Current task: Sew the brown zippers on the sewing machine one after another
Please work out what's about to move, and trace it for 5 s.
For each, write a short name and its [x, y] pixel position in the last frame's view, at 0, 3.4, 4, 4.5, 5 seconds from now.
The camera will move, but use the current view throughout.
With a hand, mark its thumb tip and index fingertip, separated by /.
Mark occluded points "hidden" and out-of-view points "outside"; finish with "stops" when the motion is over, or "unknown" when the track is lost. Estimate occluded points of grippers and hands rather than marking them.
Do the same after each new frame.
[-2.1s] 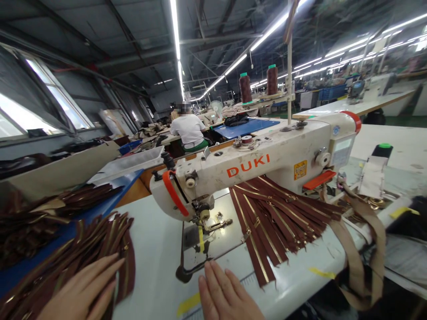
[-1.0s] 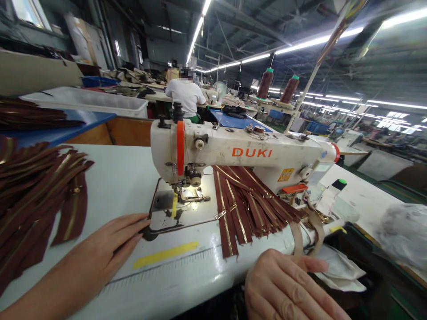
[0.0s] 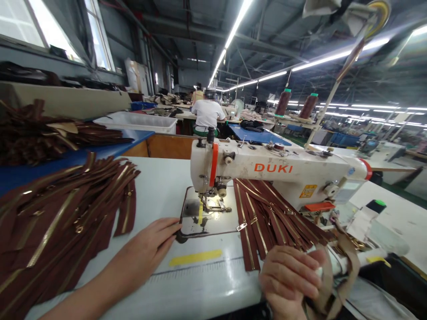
brown zipper with gold teeth: hidden [182, 279] [193, 236] stops
left hand: [175, 235]/[182, 228] [181, 259]/[191, 254] [196, 191]/[194, 189] [196, 231]/[201, 219] [196, 230]/[205, 222]
right hand: [297, 241]/[260, 248] [184, 278]/[172, 295] [201, 236]/[199, 240] [202, 235]/[201, 237] [202, 233]/[198, 234]

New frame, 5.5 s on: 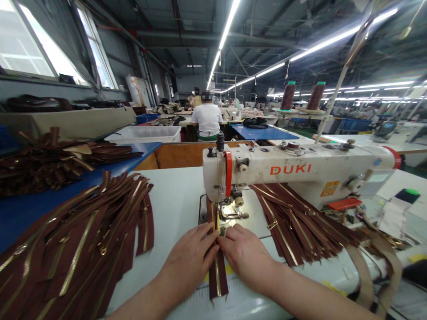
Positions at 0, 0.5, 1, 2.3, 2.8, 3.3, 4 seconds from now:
brown zipper with gold teeth: [216, 247] [216, 230] [217, 232] [222, 233] [222, 236] [221, 230] [220, 229]
left hand: [215, 243]/[221, 233] [216, 231]/[221, 222] [217, 229]/[221, 221] [222, 231]/[225, 220] [222, 232]/[225, 222] [221, 232]/[224, 221] [221, 236]/[225, 226]
right hand: [221, 248]/[221, 249] [238, 206]/[236, 212] [218, 206]/[215, 204] unknown

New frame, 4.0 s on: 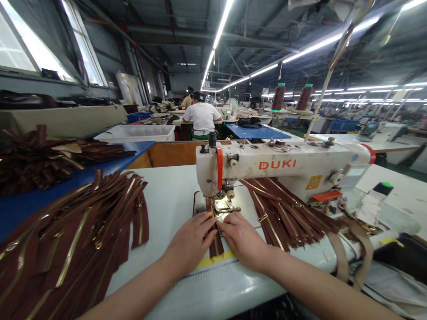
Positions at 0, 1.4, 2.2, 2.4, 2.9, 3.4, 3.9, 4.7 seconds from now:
brown zipper with gold teeth: [213, 222] [213, 222] [214, 223] [213, 222] [213, 221] [213, 219] [212, 218] [212, 206]
left hand: [214, 229]/[218, 220] [216, 258]/[222, 248] [213, 264]/[224, 256] [210, 264]/[223, 254] [213, 260]/[227, 250] [214, 262]/[226, 250] [214, 262]/[225, 249] [214, 234]/[219, 224]
right hand: [223, 231]/[217, 234] [230, 249]/[223, 256] [229, 253]/[222, 258] [229, 256]/[222, 255] [232, 243]/[222, 249] [220, 229]/[220, 231] [220, 238]/[224, 241] [219, 221]/[219, 223]

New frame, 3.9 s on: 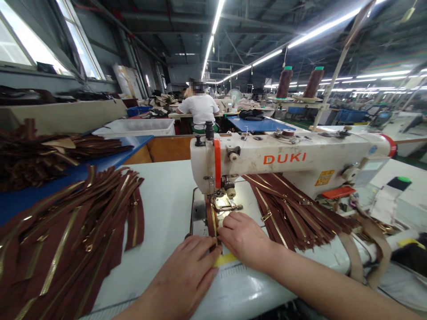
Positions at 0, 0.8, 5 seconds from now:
brown zipper with gold teeth: [211, 217] [211, 204] hidden
left hand: [213, 266]/[226, 252] [214, 235]/[219, 223] unknown
right hand: [220, 239]/[225, 242] [218, 220]/[219, 222] unknown

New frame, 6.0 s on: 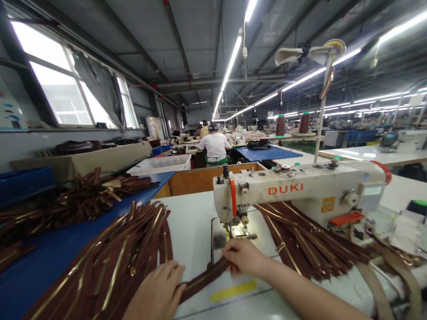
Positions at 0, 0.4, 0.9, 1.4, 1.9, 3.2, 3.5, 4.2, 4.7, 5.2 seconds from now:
brown zipper with gold teeth: [187, 290] [173, 298] [179, 293] [179, 292] [180, 293] [234, 315] [233, 313] [237, 309] [235, 302] [239, 298]
left hand: [179, 284]/[187, 274] [220, 269]/[233, 267] [226, 260]/[232, 263] [222, 264]/[230, 264] [221, 267]/[234, 263] [228, 273]/[238, 270] [222, 276]/[238, 270] [226, 262]/[237, 255] [228, 258]/[237, 251] [231, 255]/[238, 247]
right hand: [226, 256]/[225, 259] [227, 251]/[225, 257] [238, 257]/[234, 261] [237, 255]/[236, 261] [239, 255]/[238, 260] [238, 251]/[235, 255] [237, 249]/[234, 254] [241, 263]/[239, 267] [240, 259]/[238, 261] [241, 257]/[241, 260]

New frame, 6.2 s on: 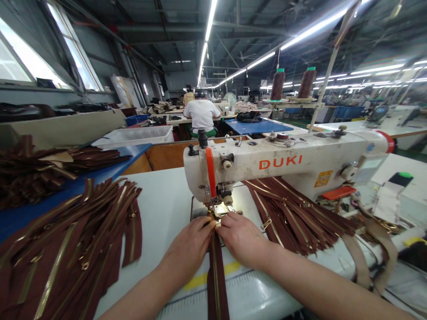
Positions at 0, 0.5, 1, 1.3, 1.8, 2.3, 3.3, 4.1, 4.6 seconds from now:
brown zipper with gold teeth: [216, 271] [216, 268] [219, 274] [222, 282] [224, 284] [225, 282] [221, 280] stops
left hand: [208, 231]/[218, 225] [208, 233]/[218, 225] [210, 255]/[221, 241] [222, 319]/[234, 296] [223, 288]/[237, 279] [226, 294]/[243, 285] [213, 261]/[223, 264] stops
right hand: [221, 235]/[221, 237] [221, 232]/[219, 233] [226, 241]/[223, 243] [232, 270]/[226, 278] [231, 265]/[223, 272] [227, 270]/[223, 271] [231, 272]/[224, 263] stops

